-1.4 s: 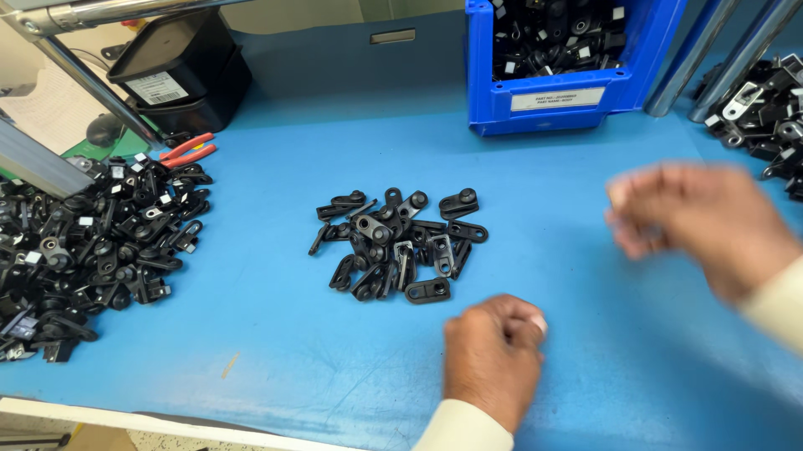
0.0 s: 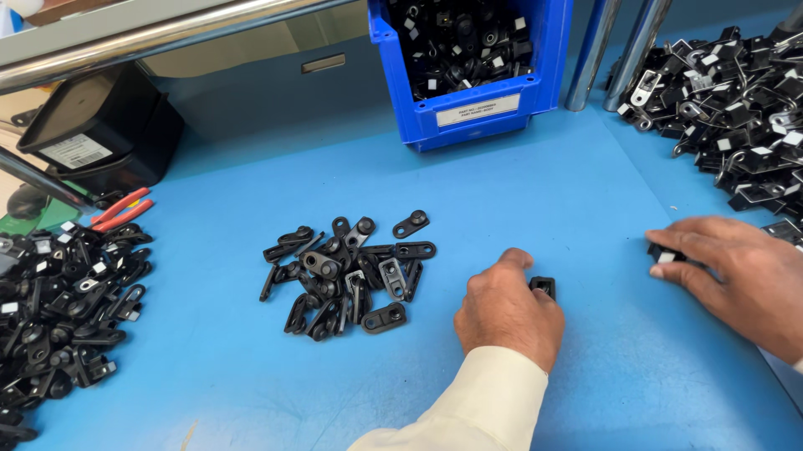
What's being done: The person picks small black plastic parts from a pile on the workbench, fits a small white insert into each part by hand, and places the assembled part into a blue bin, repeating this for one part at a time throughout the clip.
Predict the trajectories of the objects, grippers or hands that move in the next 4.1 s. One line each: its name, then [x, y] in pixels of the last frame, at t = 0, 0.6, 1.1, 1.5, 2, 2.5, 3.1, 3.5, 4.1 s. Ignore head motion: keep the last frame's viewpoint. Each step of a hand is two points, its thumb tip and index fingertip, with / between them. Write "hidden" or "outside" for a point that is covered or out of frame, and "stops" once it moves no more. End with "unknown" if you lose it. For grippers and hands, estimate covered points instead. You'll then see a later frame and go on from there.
black oval plastic cover: [542, 289] [556, 313] [603, 323] [595, 316] [588, 305] [582, 294] [575, 295] [570, 295] [583, 298]
metal bracket with white insert: [669, 256] [660, 270] [622, 303] [616, 309] [617, 299] [603, 295] [590, 293] [581, 291] [594, 294]
left hand: [534, 293]/[526, 274] [541, 299]/[533, 305] [581, 302]/[586, 319] [583, 305]/[584, 315] [608, 326]/[599, 314] [605, 317]/[576, 275] [605, 318]/[581, 293] [585, 308]/[567, 275] [591, 311]/[585, 277]
right hand: [648, 272]/[649, 235] [653, 282]/[655, 252] [628, 324]/[625, 293] [613, 327]/[620, 293] [621, 312]/[621, 293] [625, 289]/[611, 295] [613, 291]/[603, 292] [623, 286]/[610, 303] [627, 314]/[613, 301]

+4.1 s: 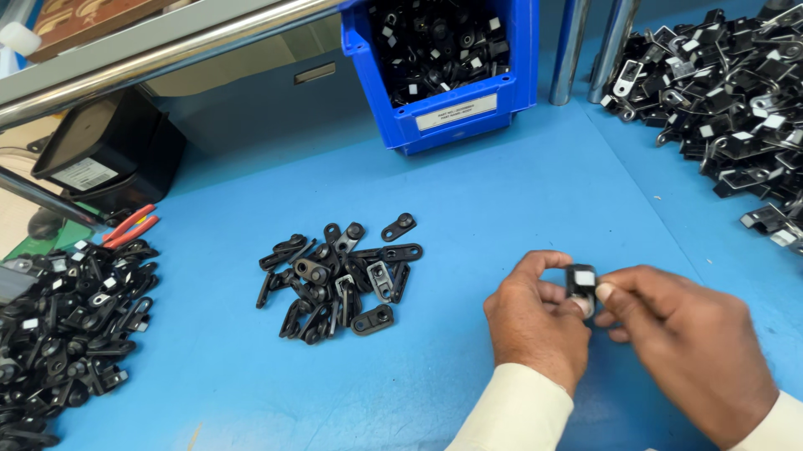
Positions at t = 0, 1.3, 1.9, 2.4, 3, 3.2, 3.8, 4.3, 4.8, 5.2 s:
black oval plastic cover: [578, 289] [608, 275] [645, 295] [665, 286] [690, 277] [683, 274] [701, 282] [709, 281] [741, 294] [700, 319]
metal bracket with white insert: [583, 284] [608, 275] [647, 297] [666, 289] [692, 282] [684, 279] [708, 284] [716, 284] [745, 298] [705, 318]
left hand: [577, 302]/[571, 268] [616, 293]/[596, 266] [675, 301]/[629, 263] [698, 283]/[676, 266] [715, 271]/[687, 263] [721, 270]/[685, 256] [722, 282]/[698, 277] [741, 290]/[709, 273] [774, 303]/[743, 293] [729, 328]/[704, 302]
right hand: [618, 304]/[605, 290] [647, 296]/[634, 298] [677, 306]/[667, 312] [704, 294]/[691, 300] [725, 287]/[694, 298] [717, 289]/[696, 293] [744, 288]/[726, 282] [750, 294]/[739, 279] [779, 293]/[760, 290] [744, 317]/[735, 314]

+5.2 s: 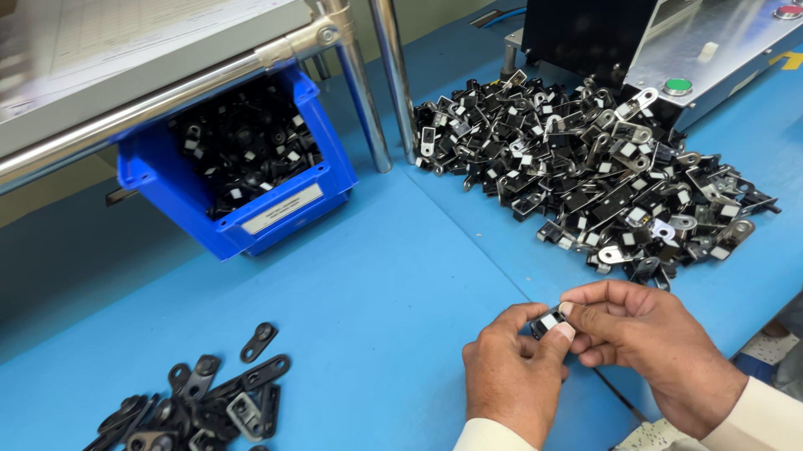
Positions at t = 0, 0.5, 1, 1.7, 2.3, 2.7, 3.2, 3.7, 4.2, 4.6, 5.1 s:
black oval plastic cover: [548, 324] [519, 334] [498, 338] hidden hidden hidden hidden hidden hidden hidden hidden
metal bracket with white insert: [551, 322] [520, 332] [499, 337] hidden hidden hidden hidden hidden hidden hidden hidden
black oval plastic cover: [258, 342] [258, 342] [258, 342] [258, 342] [274, 320] [302, 289] [454, 342] [455, 346] [461, 354] [463, 353] [487, 350]
metal bracket with white insert: hidden hidden hidden hidden hidden [593, 210] [562, 213] [523, 255] [508, 288] [498, 302] [504, 322]
left hand: [563, 330]/[544, 312] [510, 345]/[512, 338] [489, 379]/[470, 341] [396, 404]/[396, 385] [286, 325]/[269, 309] [321, 293]/[311, 283] [439, 331]/[443, 323] [430, 336]/[440, 323] [446, 345]/[437, 339] [449, 344]/[445, 348] [462, 341]/[465, 348]
right hand: [576, 309]/[571, 307] [563, 298]/[541, 305] [530, 318]/[523, 321] [321, 183]/[324, 183] [494, 329]/[488, 324] [586, 225]/[575, 199] [552, 236]/[552, 209] [524, 271]/[520, 245] [511, 307]/[507, 277] [499, 315]/[491, 287] [516, 341]/[511, 310]

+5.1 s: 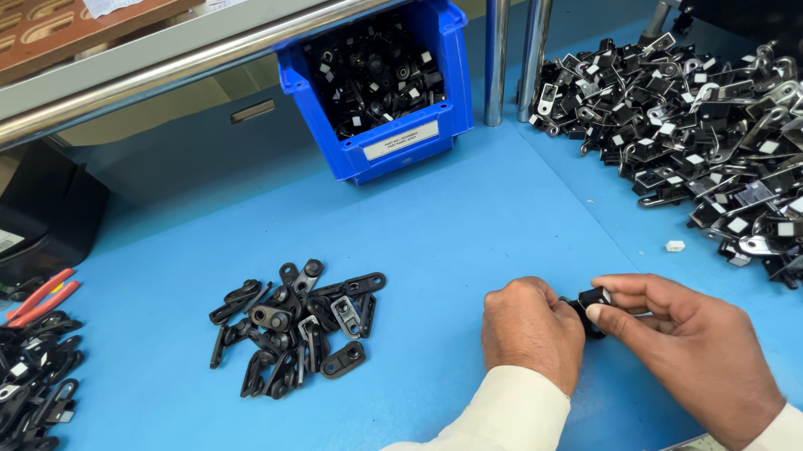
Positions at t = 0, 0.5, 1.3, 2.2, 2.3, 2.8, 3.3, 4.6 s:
black oval plastic cover: [581, 317] [575, 311] hidden [569, 296] [563, 300] [580, 302] [575, 313] [569, 290]
metal bracket with white insert: [596, 298] [589, 301] [590, 296] [575, 296] [570, 298] [583, 298] [581, 309] [570, 287]
left hand: [553, 304]/[555, 311] [558, 306]/[556, 321] [581, 320]/[571, 309] [576, 318]/[557, 297] [573, 317]/[556, 286] [599, 318]/[576, 281] [585, 328]/[570, 295] [578, 304]/[553, 267]
right hand: [607, 319]/[605, 289] [599, 321]/[598, 292] [593, 306]/[591, 292] [585, 295]/[583, 291] [582, 297]/[579, 290] [602, 297]/[600, 315] [602, 308]/[596, 318] [601, 313]/[593, 318]

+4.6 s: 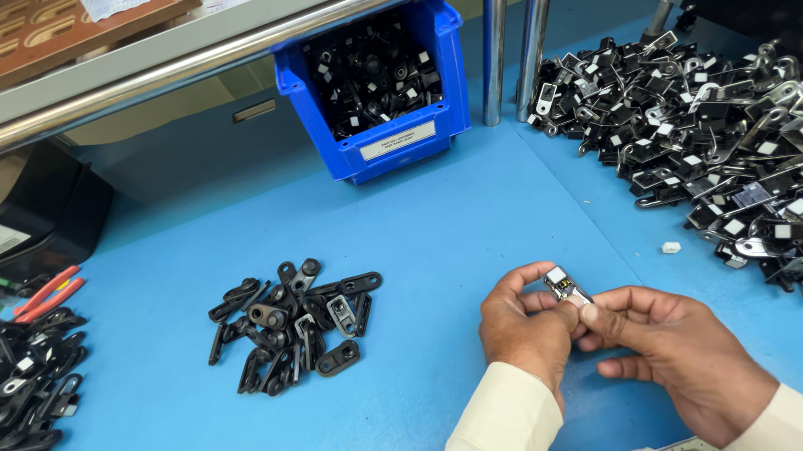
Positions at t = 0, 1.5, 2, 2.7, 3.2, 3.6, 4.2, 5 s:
black oval plastic cover: [565, 289] [563, 282] [590, 279] [565, 286] [557, 307] hidden hidden hidden
metal bracket with white insert: [566, 287] [563, 286] [591, 278] [569, 284] [556, 304] hidden hidden hidden
left hand: [572, 304]/[548, 267] [575, 280]/[547, 271] [591, 315]/[543, 259] [563, 286]/[549, 284] [510, 289]/[509, 296] [457, 322]/[457, 312] [349, 303]/[328, 265] [352, 261]/[344, 261]
right hand: [597, 313]/[589, 318] [608, 290]/[590, 298] [628, 273]/[613, 277] [595, 283]/[586, 278] [561, 285]/[559, 285] [509, 177]/[503, 174] [676, 180]/[673, 152] [598, 230]/[595, 215]

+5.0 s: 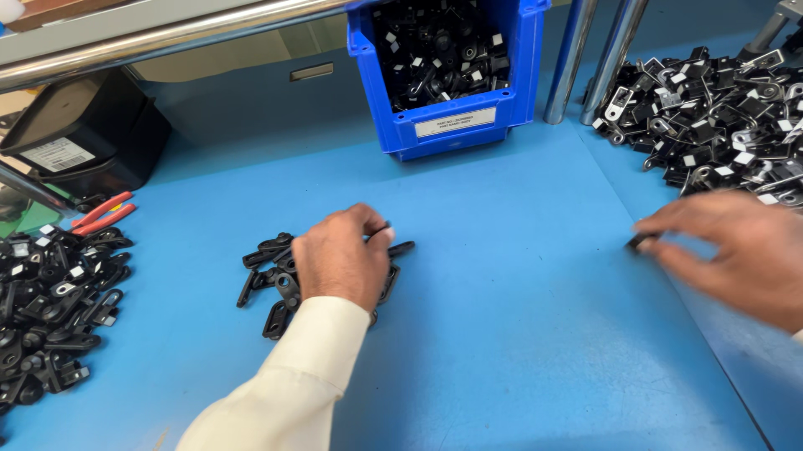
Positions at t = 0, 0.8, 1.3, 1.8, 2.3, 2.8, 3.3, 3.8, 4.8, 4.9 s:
black oval plastic cover: [378, 231] [555, 312] [560, 305] [561, 308] [586, 317] [579, 313] [577, 306] [575, 299] [581, 305] [590, 310]
metal bracket with white insert: [645, 241] [579, 252] [577, 263] [571, 260] [601, 304] [593, 306] [601, 302] [586, 299] [590, 304] [597, 308]
left hand: [386, 237]/[379, 236] [549, 298]/[548, 289] [550, 304]/[532, 291] [548, 298]/[535, 296] [563, 303]/[561, 309] [569, 309]/[562, 314] [593, 330]/[583, 316] [589, 316]/[559, 286] [586, 317]/[572, 286] [597, 322]/[583, 287]
right hand: [647, 253]/[648, 237] [563, 269]/[556, 236] [574, 277]/[567, 244] [567, 274]/[562, 242] [604, 323]/[605, 293] [593, 324]/[595, 294] [600, 311]/[604, 296] [605, 296]/[597, 296] [613, 294]/[605, 311] [615, 298]/[610, 320]

